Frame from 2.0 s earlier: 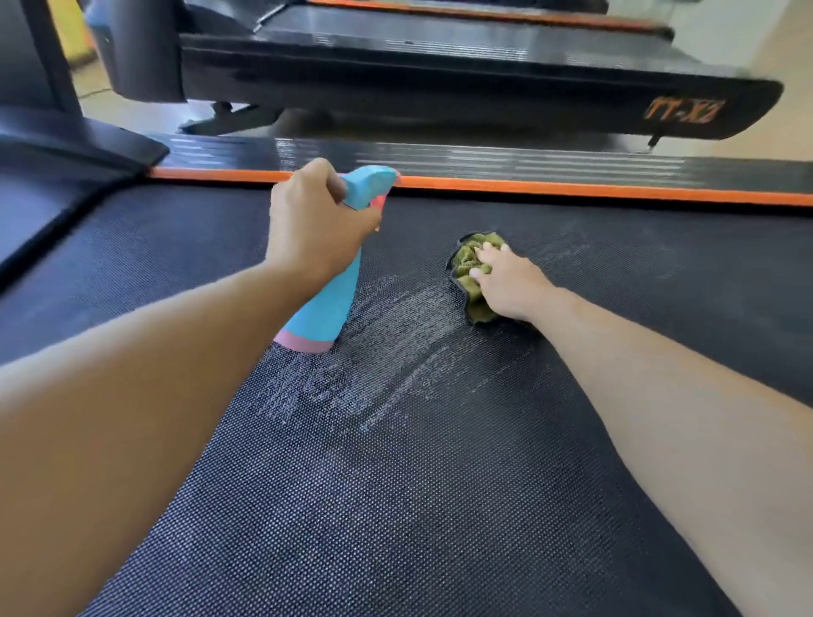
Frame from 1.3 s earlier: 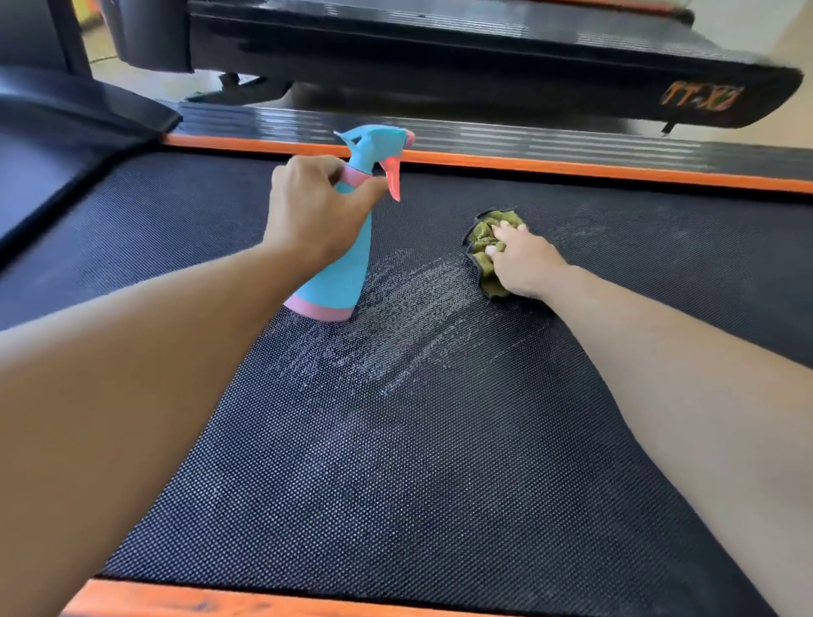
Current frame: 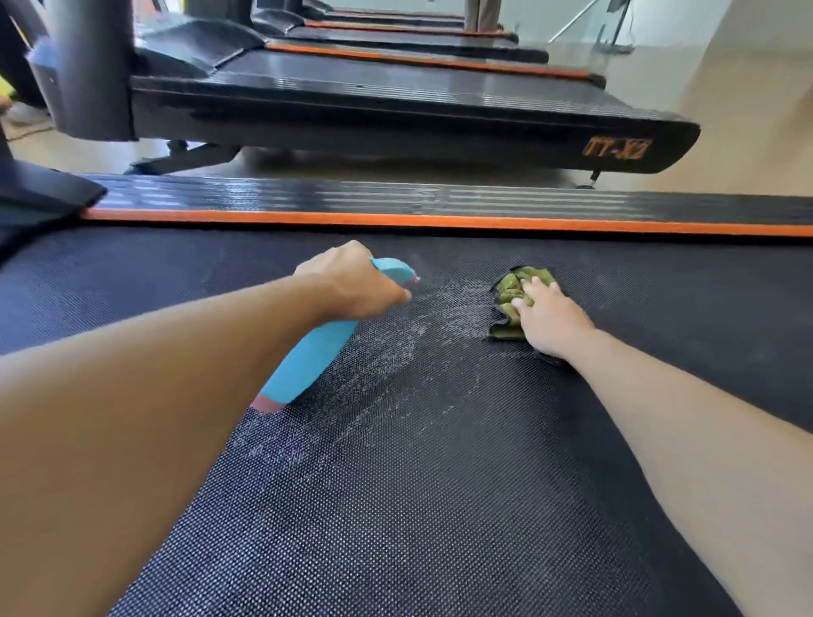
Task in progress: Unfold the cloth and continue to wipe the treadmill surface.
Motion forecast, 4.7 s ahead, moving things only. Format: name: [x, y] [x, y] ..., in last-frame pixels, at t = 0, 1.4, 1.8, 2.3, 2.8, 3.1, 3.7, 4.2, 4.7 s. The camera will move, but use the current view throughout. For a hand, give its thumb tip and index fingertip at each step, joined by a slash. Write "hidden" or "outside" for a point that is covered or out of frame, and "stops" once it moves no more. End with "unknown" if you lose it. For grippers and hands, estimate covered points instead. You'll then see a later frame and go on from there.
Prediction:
blue and pink spray bottle: [325, 336] [200, 380] outside outside outside outside outside [76, 406] [227, 402]
olive green cloth: [521, 303] [294, 610] outside outside outside outside outside [292, 530] [371, 438]
left hand: [414, 288]/[371, 286] [270, 332]/[290, 328] [1, 310]/[40, 301] outside outside outside outside [152, 321]/[171, 322] [295, 319]/[303, 324]
right hand: [519, 297]/[525, 278] outside/[238, 592] outside outside outside outside outside [292, 550]/[259, 498] [371, 460]/[349, 413]

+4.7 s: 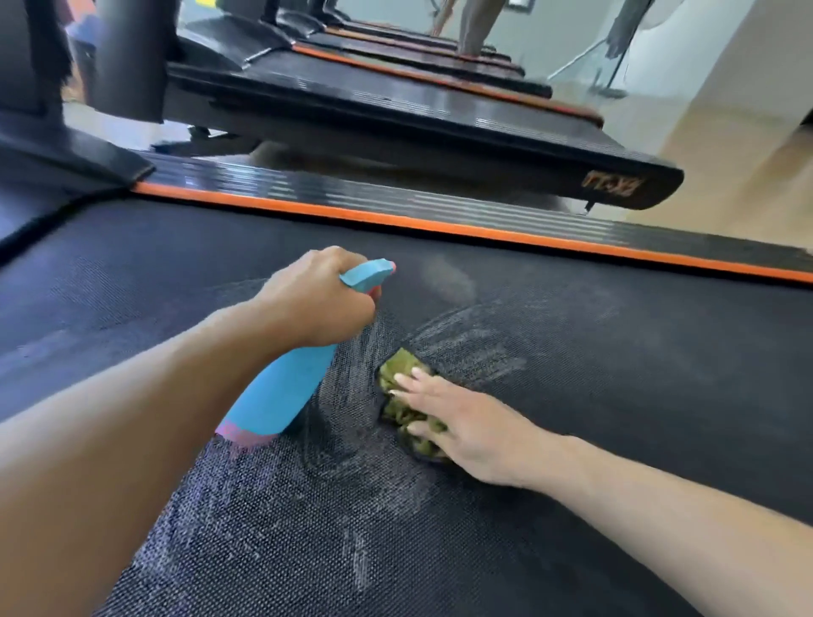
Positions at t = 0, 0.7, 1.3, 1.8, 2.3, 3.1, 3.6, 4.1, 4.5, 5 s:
blue and pink spray bottle: [300, 359] [353, 322] [341, 316] [322, 312] [325, 309] [347, 339] [281, 400] [303, 411] [425, 386] [484, 372]
olive green cloth: [412, 405] [405, 308] [441, 276] [353, 237] [462, 278] [415, 506] [392, 543] [393, 555] [610, 400] [625, 361]
left hand: [362, 295]/[368, 299] [400, 261]/[397, 266] [387, 252]/[373, 255] [345, 237]/[335, 241] [346, 234]/[336, 236] [409, 291]/[423, 294] [353, 394]/[386, 395] [402, 408]/[405, 407] [507, 353]/[509, 361] [554, 324]/[544, 330]
right hand: [412, 422]/[392, 383] [399, 299]/[394, 293] [438, 274]/[430, 264] [346, 263]/[340, 245] [455, 270]/[449, 271] [417, 541]/[380, 501] [381, 603]/[335, 574] outside/[349, 606] [601, 404]/[590, 371] [621, 358]/[615, 335]

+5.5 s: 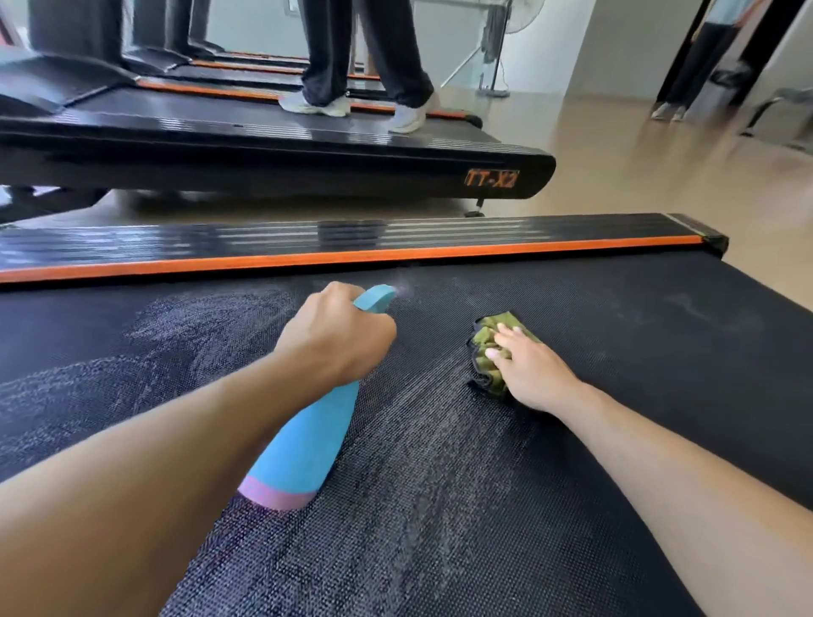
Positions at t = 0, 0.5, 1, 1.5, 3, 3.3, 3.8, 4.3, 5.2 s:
blue and pink spray bottle: [318, 405] [327, 399] [316, 388] [314, 389] outside outside [171, 586] [158, 588] [137, 583]
olive green cloth: [498, 354] [477, 326] [484, 296] [456, 293] outside outside [498, 552] outside [415, 531]
left hand: [374, 318]/[381, 312] [391, 325]/[376, 326] [372, 312]/[382, 328] [368, 310]/[383, 323] [250, 608]/outside outside [302, 544]/[315, 560] [290, 549]/[297, 527] [270, 517]/[275, 501]
right hand: [490, 347]/[492, 327] [469, 313]/[473, 302] [473, 281]/[479, 299] [452, 285]/[457, 279] outside outside/[400, 606] [467, 572]/[433, 516] outside [389, 559]/[352, 521]

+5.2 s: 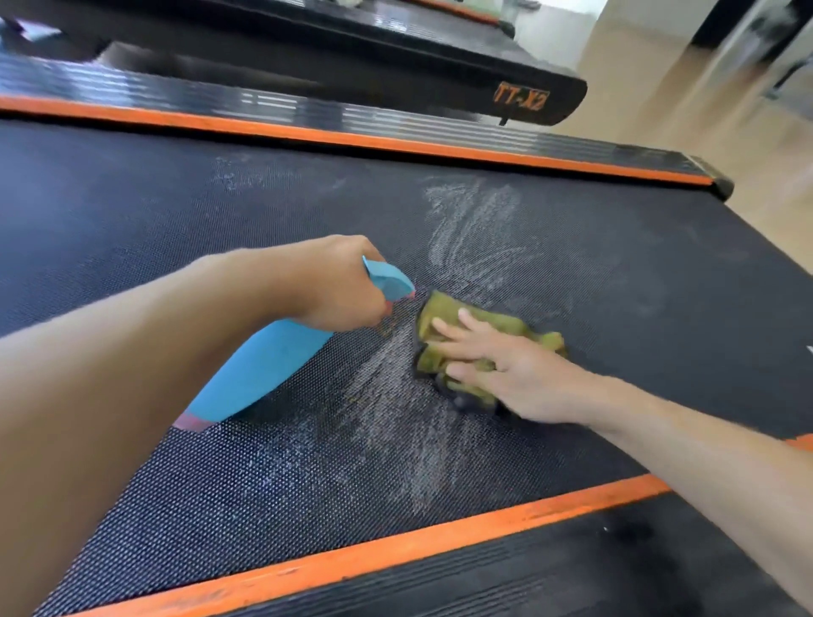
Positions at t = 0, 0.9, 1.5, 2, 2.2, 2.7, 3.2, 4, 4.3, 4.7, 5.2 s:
blue and pink spray bottle: [282, 343] [191, 321] [162, 335] [156, 334] [145, 331] [120, 315] [146, 296] [189, 311] [152, 290] [81, 262] outside
olive green cloth: [473, 349] [434, 280] [431, 258] [390, 238] [261, 298] [240, 266] [320, 196] [296, 224] [372, 225] [208, 467] [103, 458]
left hand: [384, 309]/[376, 308] [294, 255]/[304, 261] [253, 248]/[260, 263] [241, 240]/[262, 245] [226, 230]/[234, 234] [186, 201]/[205, 195] [203, 187]/[226, 186] [255, 222]/[245, 233] [230, 208]/[235, 224] [143, 165]/[175, 151] outside
right hand: [450, 367]/[422, 340] [423, 276]/[410, 254] [414, 250]/[414, 232] [375, 226]/[374, 213] [239, 322]/[212, 302] [217, 282]/[197, 268] [302, 194]/[297, 196] [278, 234]/[271, 240] [355, 217]/[354, 202] [214, 493]/[155, 488] [96, 476]/[29, 472]

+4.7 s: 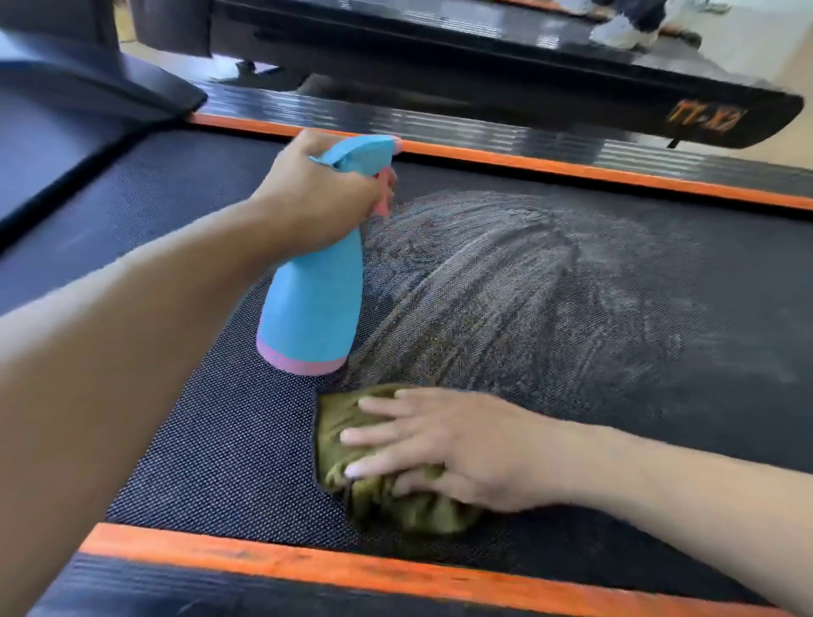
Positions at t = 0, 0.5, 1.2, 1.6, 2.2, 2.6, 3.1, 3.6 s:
blue and pink spray bottle: [324, 261] [237, 230] [157, 230] [161, 233] [89, 212] [139, 210] [152, 215] [138, 212]
olive green cloth: [387, 455] [308, 423] [347, 257] [288, 253] [376, 200] [298, 184] [329, 171] [457, 196]
left hand: [383, 187]/[408, 175] [277, 135]/[280, 144] [189, 136]/[201, 145] [180, 137]/[190, 134] [98, 128]/[113, 107] [245, 161]/[248, 145] [249, 169]/[255, 159] [237, 169]/[251, 145]
right hand: [391, 481]/[346, 461] [303, 437]/[260, 420] [326, 256]/[324, 237] [276, 260]/[270, 242] [357, 204]/[364, 203] [278, 196]/[271, 181] [316, 178]/[320, 177] [436, 195]/[442, 185]

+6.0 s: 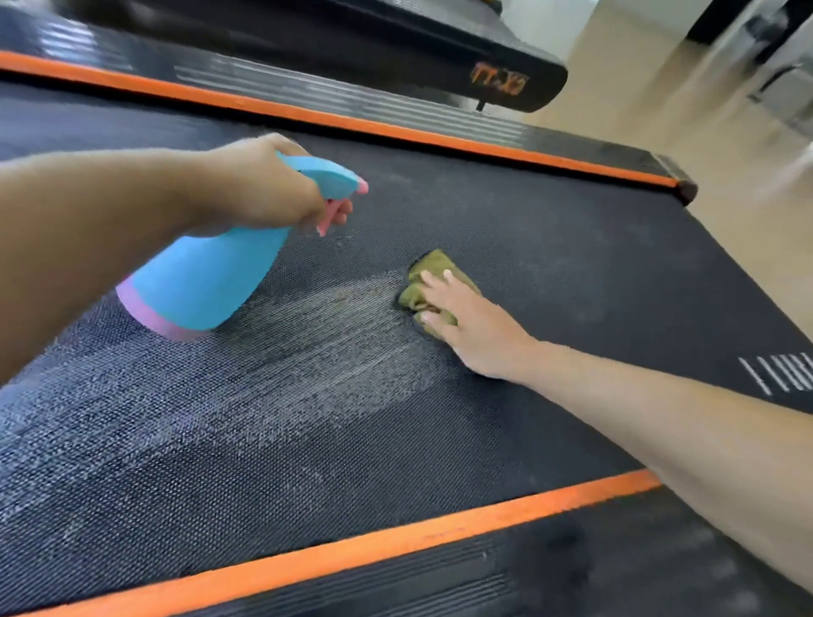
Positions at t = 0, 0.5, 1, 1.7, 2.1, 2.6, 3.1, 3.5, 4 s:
blue and pink spray bottle: hidden hidden [303, 275] [230, 266] [237, 266] [287, 278] [298, 280] [306, 280] [266, 266]
olive green cloth: [434, 290] [465, 228] [439, 299] [284, 287] [405, 231] [473, 228] [505, 230] [395, 293] [305, 472]
right hand: [418, 314]/[408, 282] [461, 237]/[454, 222] [437, 316]/[423, 287] [254, 331]/[229, 295] [380, 245]/[382, 238] [450, 238]/[456, 220] [490, 232]/[497, 220] [401, 308]/[379, 276] [334, 511]/[280, 495]

